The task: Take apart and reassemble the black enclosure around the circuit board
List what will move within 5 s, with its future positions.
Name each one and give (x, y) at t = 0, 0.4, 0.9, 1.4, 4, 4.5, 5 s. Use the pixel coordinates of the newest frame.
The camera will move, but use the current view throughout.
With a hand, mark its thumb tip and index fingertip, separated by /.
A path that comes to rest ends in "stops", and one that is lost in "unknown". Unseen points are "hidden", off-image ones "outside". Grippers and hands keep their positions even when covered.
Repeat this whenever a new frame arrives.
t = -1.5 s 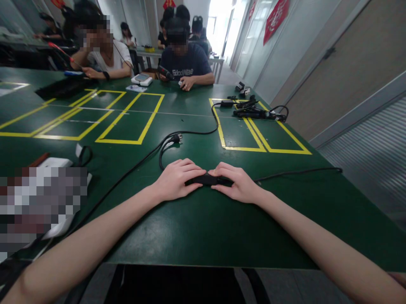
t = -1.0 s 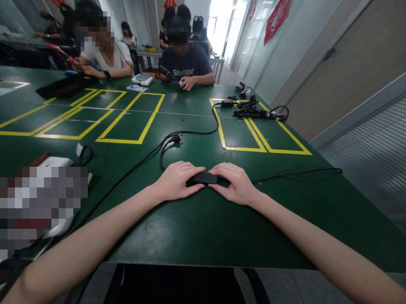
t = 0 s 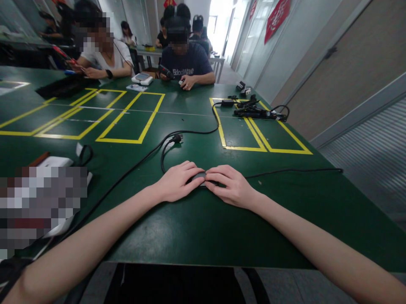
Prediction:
circuit board with attached black cables: hidden hidden hidden hidden hidden (292, 147) (276, 149)
black enclosure bottom half: (204, 182) (204, 182) (203, 182) hidden hidden (282, 149) (264, 148)
left hand: (202, 180)/(203, 177) (204, 182)/(197, 177) (204, 186)/(200, 176) (203, 186)/(197, 180) (193, 178)/(195, 172) stops
right hand: (207, 188)/(202, 192) (210, 184)/(207, 188) (208, 184)/(205, 178) (207, 187)/(198, 175) unknown

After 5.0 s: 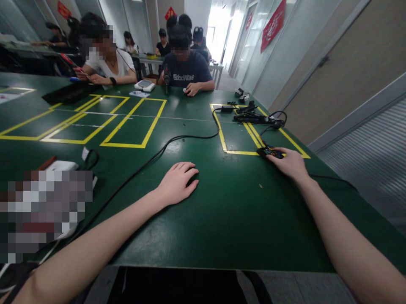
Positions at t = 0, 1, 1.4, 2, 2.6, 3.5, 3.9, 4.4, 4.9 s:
circuit board with attached black cables: (275, 154) (210, 186) (210, 187) (207, 184) (205, 182) (206, 178) (207, 183) (208, 191) (208, 191)
black enclosure bottom half: (265, 153) (211, 199) (211, 199) (211, 199) (211, 199) (211, 199) (211, 199) (211, 199) (212, 195)
left hand: (195, 182)/(197, 176) (203, 203)/(209, 174) (197, 185)/(203, 178) (193, 183)/(196, 176) (193, 181)/(195, 176) (192, 178)/(191, 181) (191, 183)/(191, 186) (190, 191)/(189, 194) (191, 193)/(190, 196)
right hand: (264, 157)/(267, 154) (209, 193)/(205, 179) (219, 188)/(215, 182) (212, 197)/(209, 177) (211, 189)/(205, 178) (222, 180)/(222, 182) (223, 183)/(223, 186) (224, 190)/(226, 193) (223, 188)/(225, 190)

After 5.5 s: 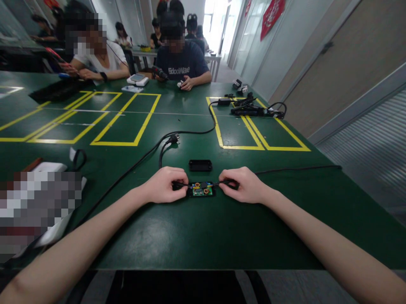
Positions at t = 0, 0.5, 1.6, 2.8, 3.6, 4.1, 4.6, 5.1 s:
circuit board with attached black cables: (202, 189) (200, 185) (199, 181) (201, 184) (201, 184) hidden hidden hidden
black enclosure top half: (200, 165) (200, 165) (200, 165) (201, 169) (202, 170) (202, 180) (203, 178) (202, 177)
black enclosure bottom half: (202, 193) (200, 190) (200, 185) (202, 189) (202, 189) (203, 188) (204, 185) (202, 182)
left hand: (184, 190)/(183, 193) (183, 186)/(182, 188) (184, 182)/(183, 187) (192, 193)/(196, 180) (192, 192)/(201, 165) (191, 192)/(203, 165) (194, 187)/(199, 179) (195, 185)/(196, 178)
right hand: (218, 187)/(220, 188) (216, 185)/(218, 187) (211, 185)/(211, 188) (211, 176)/(206, 178) (212, 176)/(203, 166) (216, 177)/(206, 175) (209, 188)/(205, 179) (207, 185)/(204, 178)

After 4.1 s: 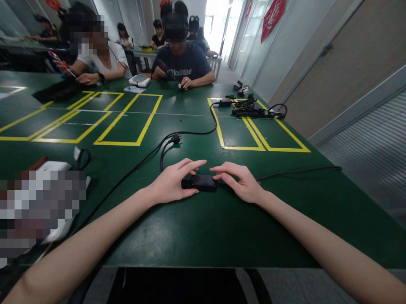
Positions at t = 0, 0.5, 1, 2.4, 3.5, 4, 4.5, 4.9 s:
black enclosure top half: (204, 180) (205, 178) (203, 177) (201, 182) (292, 130) (289, 142) hidden hidden
black enclosure bottom half: (204, 188) (205, 185) (204, 182) (201, 188) (291, 137) (287, 147) (286, 150) (286, 152)
left hand: (193, 192)/(205, 165) (196, 187)/(200, 179) (196, 185)/(197, 178) (202, 192)/(195, 182) (200, 190)/(205, 181) stops
right hand: (218, 177)/(208, 175) (211, 187)/(206, 179) (209, 185)/(206, 178) (207, 190)/(199, 179) (278, 139)/(290, 126) (277, 149)/(282, 139) unknown

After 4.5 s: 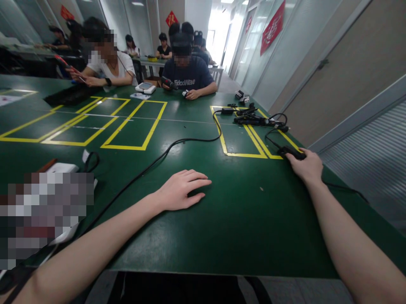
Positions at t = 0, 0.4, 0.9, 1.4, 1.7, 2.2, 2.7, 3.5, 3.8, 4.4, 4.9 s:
circuit board with attached black cables: hidden (290, 157) (291, 154) (283, 155) (233, 170) (216, 193) (216, 192) (203, 190) (201, 194) (201, 192) (201, 191)
black enclosure bottom half: (288, 158) (288, 160) (286, 158) (273, 155) (226, 175) (217, 210) (211, 200) stops
left hand: (202, 195)/(210, 186) (202, 196)/(209, 187) (202, 196)/(207, 190) (202, 197)/(207, 192) (202, 193)/(207, 187) (208, 214)/(206, 194) (204, 206)/(207, 181) (196, 193)/(196, 187) (192, 198)/(190, 196) (186, 193)/(190, 192) (185, 192)/(188, 192)

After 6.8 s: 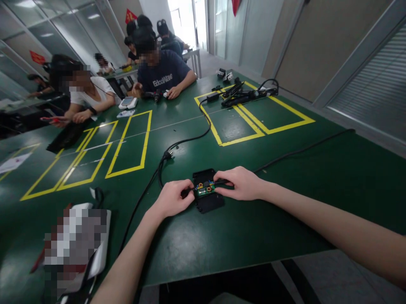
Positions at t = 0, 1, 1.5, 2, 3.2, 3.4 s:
black enclosure bottom half: (210, 203) (208, 198) (210, 200) (207, 201) (208, 195) (209, 195)
left hand: (189, 195)/(190, 196) (191, 195)/(193, 196) (191, 200)/(196, 200) (202, 211)/(197, 202) (193, 196)/(196, 196) (193, 196)/(196, 195)
right hand: (213, 191)/(213, 186) (218, 193)/(213, 190) (219, 202)/(215, 194) (219, 199)/(215, 192) (218, 196)/(215, 188) (218, 195)/(216, 189)

